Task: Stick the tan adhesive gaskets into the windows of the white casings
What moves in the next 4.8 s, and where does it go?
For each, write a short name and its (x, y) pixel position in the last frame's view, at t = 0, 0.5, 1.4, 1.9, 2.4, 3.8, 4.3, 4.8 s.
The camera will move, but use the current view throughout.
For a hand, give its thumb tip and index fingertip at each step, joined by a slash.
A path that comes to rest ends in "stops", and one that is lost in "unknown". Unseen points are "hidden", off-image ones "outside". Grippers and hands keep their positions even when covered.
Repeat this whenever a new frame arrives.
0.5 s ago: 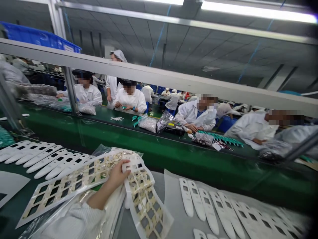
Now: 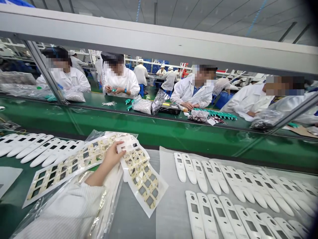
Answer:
sheet of tan adhesive gaskets: (141, 173) (138, 169) (133, 165) (136, 161) (134, 163) (132, 165) (127, 164) (132, 179)
white plastic casing: (180, 167) (180, 167) (156, 161) (123, 149) (117, 148) (120, 153) (116, 150) (129, 161)
tan adhesive gasket: hidden hidden hidden hidden hidden (146, 156) (142, 162) (137, 179)
left hand: (124, 146)/(124, 143) (125, 144)/(118, 133) (135, 157)/(142, 145) (122, 138)/(130, 144) (115, 136)/(124, 140) (117, 137)/(124, 142) (115, 134)/(122, 139) (130, 143)/(137, 151)

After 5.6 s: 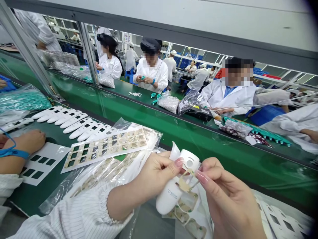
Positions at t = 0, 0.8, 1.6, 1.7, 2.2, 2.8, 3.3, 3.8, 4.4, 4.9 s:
sheet of tan adhesive gaskets: (190, 212) (183, 209) (182, 211) (182, 211) (184, 211) (185, 211) (185, 209) (186, 211) (187, 210) (189, 206)
white plastic casing: (177, 183) (169, 180) (172, 178) (172, 178) (174, 178) (174, 178) (176, 179) (176, 179) (177, 181) (182, 181)
tan adhesive gasket: (187, 181) (173, 175) (169, 170) (169, 169) (169, 167) (168, 164) (167, 163) (170, 163) (179, 166) hidden
left hand: (187, 160)/(186, 184) (185, 161)/(187, 178) (185, 158)/(185, 178) (185, 159)/(184, 179) (183, 158)/(180, 180) (183, 161)/(181, 180) (185, 158)/(182, 179) (183, 157)/(183, 179) (185, 157)/(187, 181) (187, 161)/(196, 179)
right hand: (198, 172)/(199, 184) (190, 172)/(192, 181) (189, 172)/(191, 179) (190, 173)/(192, 180) (191, 173)/(192, 180) (189, 172)/(190, 177) (190, 173)/(192, 179) (189, 173)/(191, 178) (189, 170)/(193, 180) (189, 170)/(191, 178)

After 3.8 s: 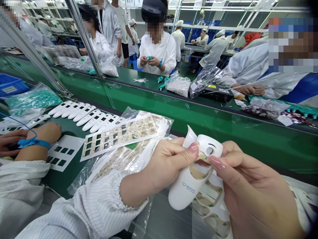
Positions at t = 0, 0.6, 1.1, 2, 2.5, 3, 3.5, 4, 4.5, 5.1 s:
sheet of tan adhesive gaskets: (210, 208) (212, 209) (215, 204) (211, 198) (207, 200) (184, 169) (184, 168) (189, 168) (213, 178) (213, 180)
white plastic casing: (196, 173) (198, 176) hidden hidden hidden (220, 141) (221, 110) stops
tan adhesive gasket: (201, 167) (203, 169) (216, 174) hidden hidden (231, 138) (228, 111) (228, 111) hidden hidden
white plastic casing: hidden hidden hidden hidden hidden hidden hidden (245, 166) (187, 142) (185, 148)
left hand: (203, 144)/(204, 170) (207, 145)/(210, 173) (210, 150)/(221, 171) (203, 148)/(210, 166) (205, 152)/(207, 171) (175, 134)/(176, 133) (176, 138)/(181, 131) (179, 137)/(191, 126) (197, 141)/(197, 143) (192, 141)/(194, 146)
right hand: (210, 163)/(213, 168) (211, 160)/(216, 172) (211, 160)/(214, 170) (216, 163)/(205, 149) (207, 162)/(203, 163) (213, 132)/(207, 130) (217, 139)/(218, 138) (244, 148)/(244, 152) (218, 155)/(227, 136) (216, 161)/(222, 162)

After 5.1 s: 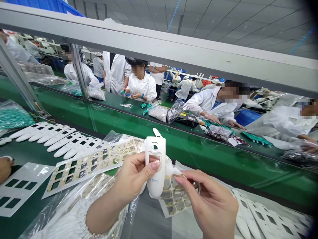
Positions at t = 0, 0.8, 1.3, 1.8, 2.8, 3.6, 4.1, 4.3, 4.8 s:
sheet of tan adhesive gaskets: (174, 191) (171, 190) (166, 184) (173, 206) (186, 201) (172, 218) (170, 217) stops
white plastic casing: (156, 167) (149, 164) (142, 160) hidden hidden hidden (161, 167) stops
tan adhesive gasket: hidden (174, 176) (173, 174) (187, 207) (185, 177) (173, 174) (169, 172) (168, 171) (167, 170)
left hand: (159, 162)/(162, 166) (156, 158)/(159, 163) (156, 156)/(158, 158) (168, 166)/(164, 167) (184, 218)/(181, 194) (182, 193)/(179, 189) (183, 196)/(179, 190) (185, 195)/(179, 189) (185, 194)/(178, 191)
right hand: (178, 177)/(180, 176) (179, 176)/(176, 169) (183, 177)/(178, 179) (201, 203)/(203, 201) (193, 177)/(195, 174) (187, 173)/(186, 180) (186, 176)/(186, 180) stops

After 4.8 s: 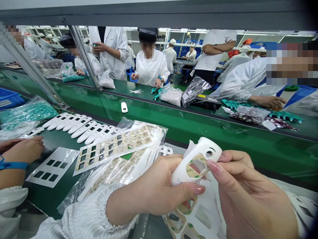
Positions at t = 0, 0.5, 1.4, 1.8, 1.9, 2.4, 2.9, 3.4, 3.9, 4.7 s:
sheet of tan adhesive gaskets: (191, 215) (193, 215) (184, 165) (186, 165) (180, 164) (169, 161) (182, 180) (197, 190) (202, 201) (197, 194)
tan adhesive gasket: (197, 167) hidden (215, 191) hidden hidden hidden (219, 125) stops
white plastic casing: hidden hidden hidden hidden hidden hidden (256, 200) (257, 178) (182, 156) (174, 159)
left hand: (216, 191)/(203, 183) (211, 192)/(200, 184) (198, 176)/(183, 175) (202, 182)/(175, 177) (205, 185)/(185, 184) (165, 130)/(163, 143) (167, 138)/(163, 137) (183, 152)/(182, 137) (201, 167)/(197, 163) (191, 170)/(194, 164)

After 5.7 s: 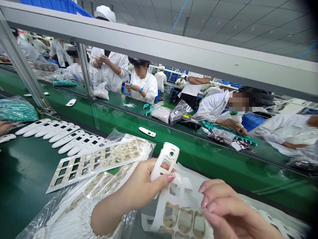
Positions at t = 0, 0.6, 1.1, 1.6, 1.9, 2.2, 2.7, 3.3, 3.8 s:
sheet of tan adhesive gaskets: (176, 209) (173, 221) (171, 222) stops
white plastic casing: (163, 167) (174, 183) (173, 180) stops
left hand: (177, 174)/(176, 176) (184, 206)/(181, 198) (183, 202)/(180, 198) (183, 201)/(181, 199) (184, 201)/(181, 197) (185, 202)/(183, 199) (185, 203)/(184, 195) (184, 203)/(181, 198) (185, 205)/(185, 196)
right hand: (208, 205)/(214, 213) (186, 178)/(187, 187) (184, 180)/(187, 190) (184, 179)/(187, 191) (184, 180)/(186, 192) (185, 181)/(187, 191) (186, 181)/(191, 193) (184, 182)/(189, 193) (182, 180)/(187, 189)

